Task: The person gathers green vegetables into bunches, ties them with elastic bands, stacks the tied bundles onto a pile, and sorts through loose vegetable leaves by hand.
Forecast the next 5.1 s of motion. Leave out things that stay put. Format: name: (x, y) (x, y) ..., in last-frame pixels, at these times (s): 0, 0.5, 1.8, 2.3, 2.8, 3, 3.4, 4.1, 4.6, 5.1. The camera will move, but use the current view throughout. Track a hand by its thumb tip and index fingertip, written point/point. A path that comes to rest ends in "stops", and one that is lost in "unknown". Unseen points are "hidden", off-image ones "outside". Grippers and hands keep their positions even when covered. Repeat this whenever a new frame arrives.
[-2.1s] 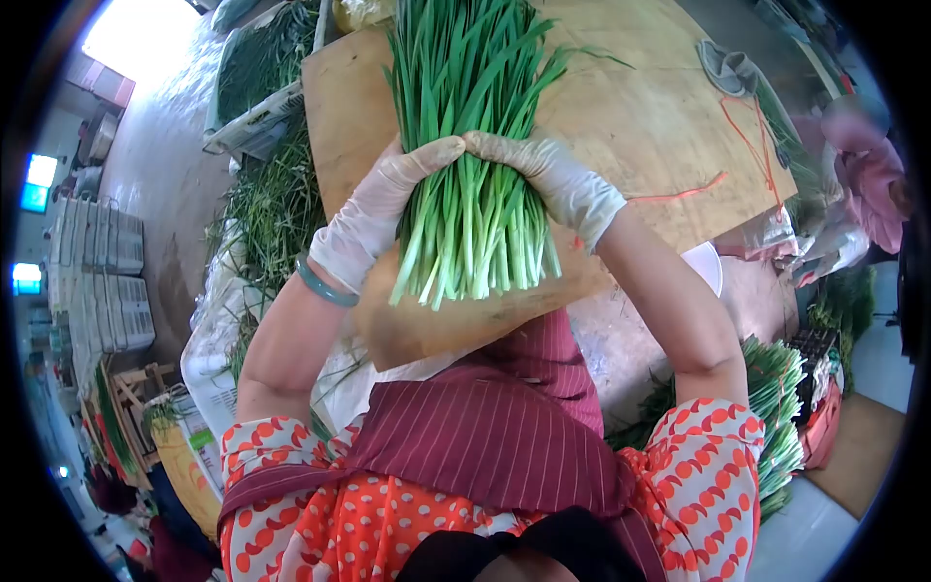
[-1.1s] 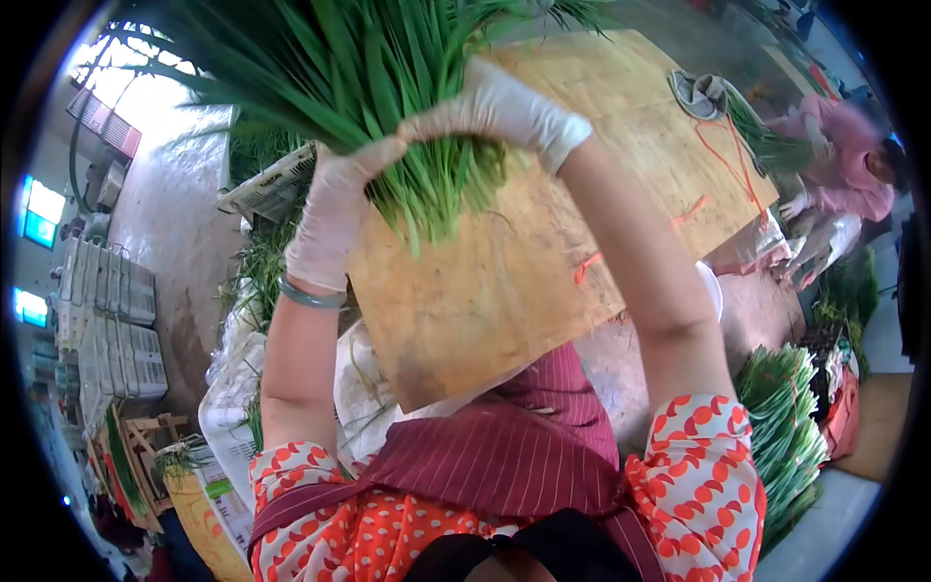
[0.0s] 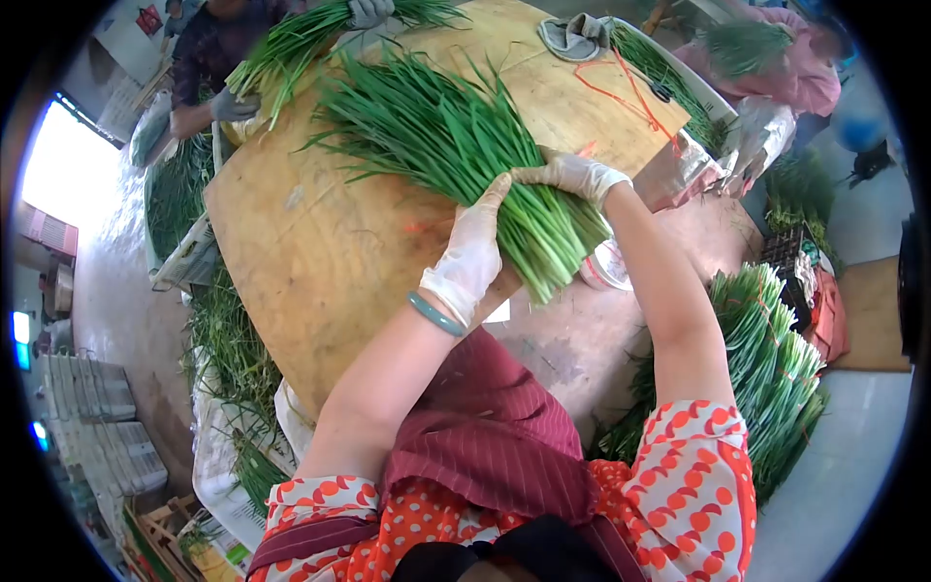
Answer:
bunch of green chives: (468, 157) (447, 157) (452, 145) (455, 154) (455, 154) (455, 154) (455, 154) (455, 154) (455, 154) (422, 202)
red plastic tie: (422, 227) (422, 227) hidden (450, 216) (453, 200) (457, 191) (464, 190) (454, 195) (453, 196) (475, 168)
left hand: (502, 174)/(495, 179) (495, 181)/(498, 186) (489, 211)/(504, 198) (458, 248)/(446, 222) (465, 205)/(462, 204) (465, 201)/(464, 203) (469, 200)/(467, 196) (465, 200)/(466, 195) (461, 203)/(460, 194) (371, 232)/(381, 225)
right hand: (512, 179)/(518, 159) (429, 174)/(412, 164) (417, 228)/(416, 226) (451, 219)/(442, 217) (465, 197)/(456, 191) (465, 193)/(458, 188) (489, 141)/(484, 133) (585, 150)/(579, 144) (574, 158)/(575, 157) (464, 196)/(461, 188)

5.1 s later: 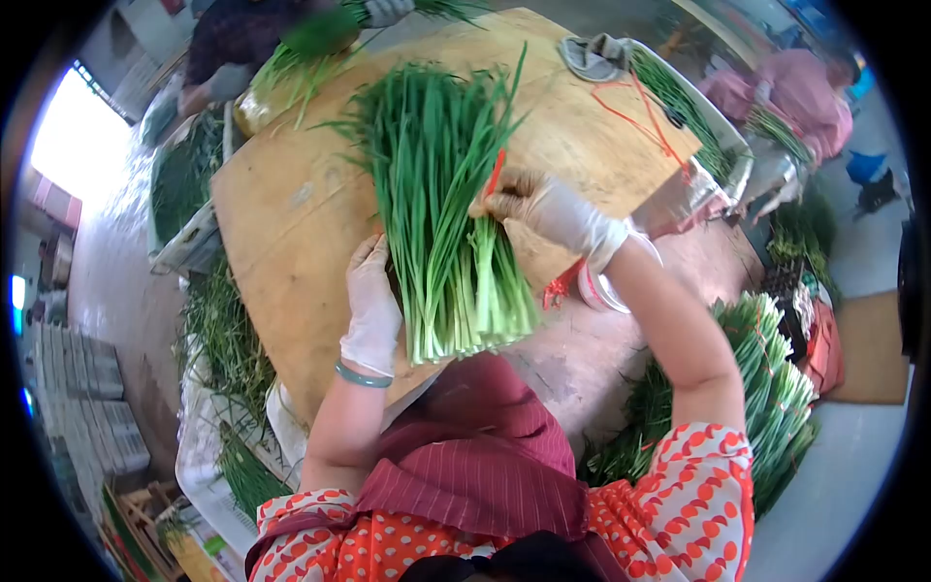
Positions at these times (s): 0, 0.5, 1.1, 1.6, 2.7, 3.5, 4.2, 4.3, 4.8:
bunch of green chives: (436, 211) (379, 228) (357, 265) (351, 252) (353, 254) (339, 247) (354, 256) (356, 263) (316, 293)
red plastic tie: (492, 182) (368, 287) (330, 352) (308, 271) (315, 269) (316, 291) (351, 284) (359, 285) (314, 314)
left hand: (381, 237)/(391, 230) (317, 250)/(331, 248) (318, 273)/(325, 279) (316, 276)/(315, 281) (313, 285)/(310, 278) (304, 281)/(307, 285) (337, 284)/(335, 283) (345, 287)/(348, 283) (357, 360)/(346, 305)
right hand: (480, 209)/(477, 201) (360, 298)/(366, 296) (343, 344)/(335, 336) (314, 281)/(317, 278) (328, 275)/(331, 273) (321, 293)/(329, 289) (345, 288)/(359, 282) (362, 289)/(368, 290) (332, 277)/(332, 291)

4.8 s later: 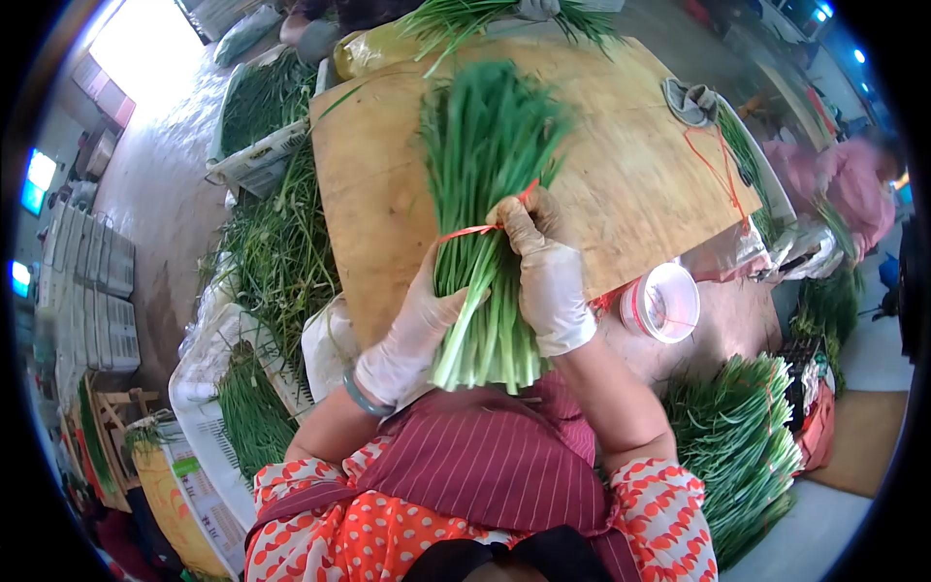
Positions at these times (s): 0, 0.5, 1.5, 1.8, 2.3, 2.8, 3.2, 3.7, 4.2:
bunch of green chives: (487, 211) (390, 266) (366, 259) (368, 257) (378, 258) (376, 273) (353, 277) (340, 251) (345, 96)
red plastic tie: (477, 230) (442, 245) (440, 231) (442, 229) (437, 251) (453, 260) (429, 227) (420, 298) (353, 249)
left hand: (489, 289)/(476, 241) (469, 330)/(476, 304) (440, 219)/(435, 194) (444, 216)/(438, 200) (421, 248)/(413, 191) (452, 278)/(418, 191) (472, 300)/(428, 232) (396, 278)/(390, 250) (344, 160)/(314, 77)
right hand: (510, 201)/(504, 214) (439, 225)/(440, 220) (437, 181)/(437, 188) (438, 187)/(439, 193) (444, 292)/(456, 284) (458, 216)/(459, 167) (421, 182)/(428, 148) (390, 294)/(374, 203) (339, 167)/(383, 52)

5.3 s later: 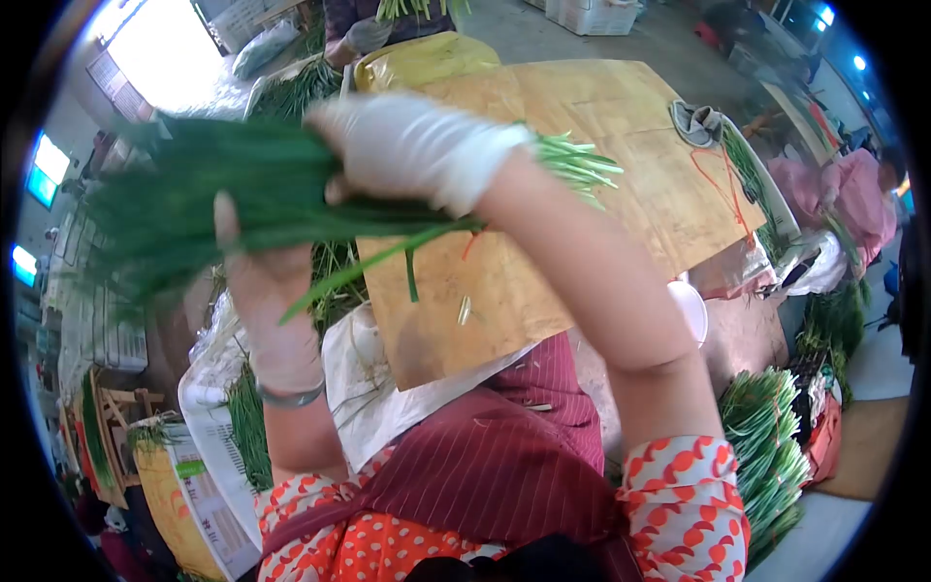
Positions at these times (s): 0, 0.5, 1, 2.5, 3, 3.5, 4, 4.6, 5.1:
bunch of green chives: (320, 182) (401, 262) (393, 274) (393, 260) (393, 262) (391, 234) (393, 228) (394, 251) (400, 262)
red plastic tie: (470, 243) (466, 269) (463, 256) (455, 244) (463, 251) (441, 213) (442, 208) (453, 230) (486, 272)
left hand: (220, 203)/(245, 168) (252, 217)/(240, 186) (471, 291)/(436, 229) (441, 260)/(435, 201) (461, 292)/(444, 207) (438, 242)/(431, 170) (441, 248)/(432, 157) (445, 236)/(442, 194) (468, 267)/(477, 192)
right hand: (342, 184)/(325, 134) (425, 236)/(412, 183) (479, 243)/(476, 212) (498, 234)/(447, 188) (498, 245)/(458, 201) (499, 227)/(485, 189) (454, 240)/(444, 231) (457, 234)/(453, 248) (524, 297)/(525, 323)

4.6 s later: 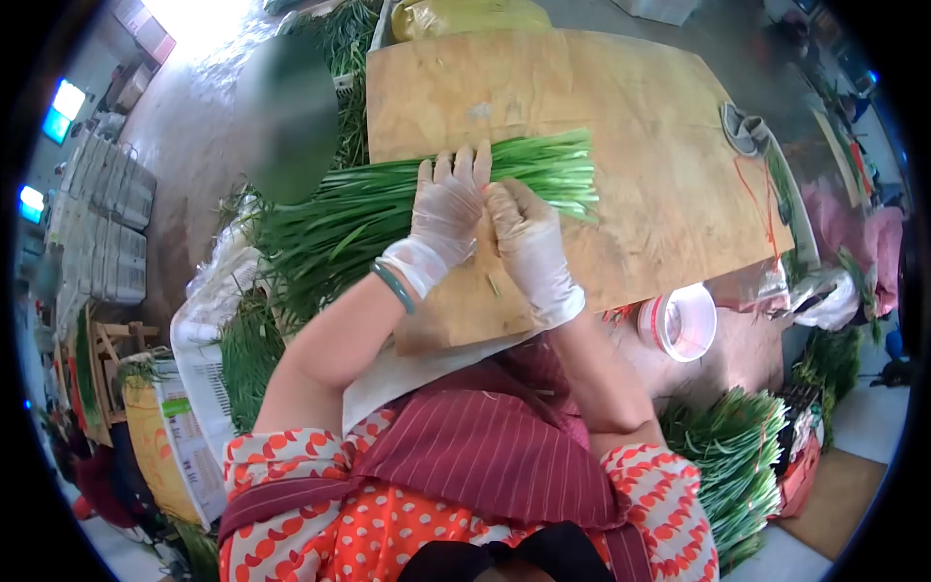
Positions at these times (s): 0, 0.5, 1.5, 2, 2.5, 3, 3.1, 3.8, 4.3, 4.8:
bunch of green chives: (415, 204) (414, 218) (392, 141) (138, 216) (442, 111) (515, 215) (550, 216) (557, 273) (767, 375) (778, 571)
red plastic tie: (486, 191) (514, 242) (393, 151) (112, 220) (482, 151) (562, 213) (566, 230) (576, 274) (804, 370) (774, 562)
left hand: (474, 195)/(477, 149) (494, 233)/(518, 153) (418, 159)/(379, 75) (110, 216)/(90, 213) (508, 158)/(493, 62) (557, 227)/(577, 162) (563, 251)/(591, 184) (595, 243)/(581, 202) (669, 400)/(713, 303) (663, 289)/(678, 261)
right hand: (494, 197)/(486, 212) (551, 277)/(548, 305) (524, 322)/(579, 276) (279, 185)/(292, 119) (553, 278)/(569, 230) (561, 332)/(569, 299) (540, 305)/(553, 271) (577, 284)/(555, 246) (806, 389)/(802, 343) (777, 564)/(791, 535)

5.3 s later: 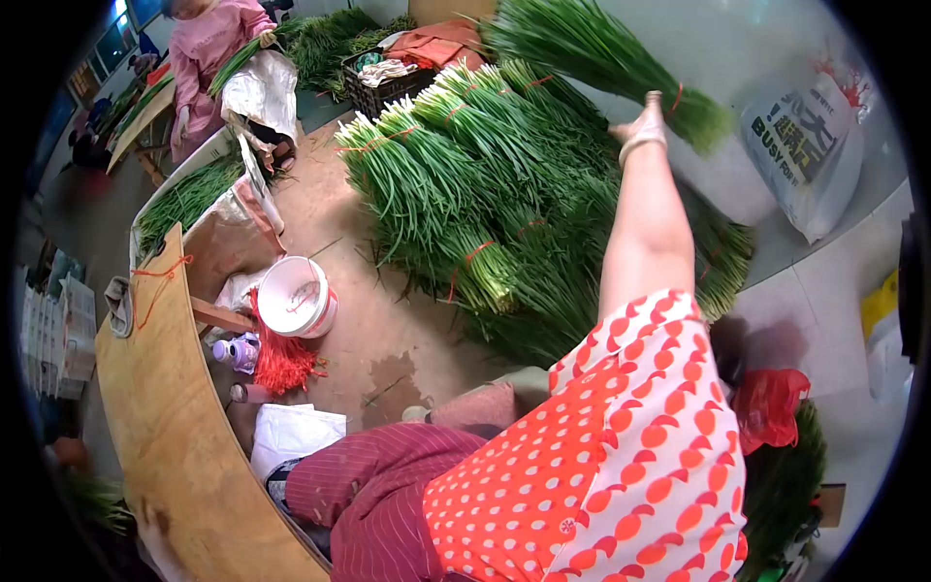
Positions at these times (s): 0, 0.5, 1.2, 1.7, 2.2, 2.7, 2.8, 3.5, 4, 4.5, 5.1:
bunch of green chives: (604, 61) (541, 160) hidden hidden hidden hidden hidden hidden hidden hidden hidden
red plastic tie: (153, 298) (153, 298) (159, 298) (162, 407) stops
white woven sack: (295, 436) (295, 436) (295, 436) (295, 436) (295, 436) (401, 574) (398, 568) (376, 550) (367, 573) (355, 489) (360, 448)
left hand: (150, 507)/(144, 493) (236, 576)/(222, 565) outside outside outside outside outside outside outside outside outside
right hand: (659, 83)/(640, 97) (347, 244)/(349, 244) (169, 288)/(159, 277) (188, 409)/(189, 403) (284, 437)/(295, 440) (304, 467)/(300, 467) (303, 461)/(295, 460) (279, 439)/(272, 449) (312, 495)/(312, 502) (398, 443)/(392, 439) (370, 447)/(353, 455)

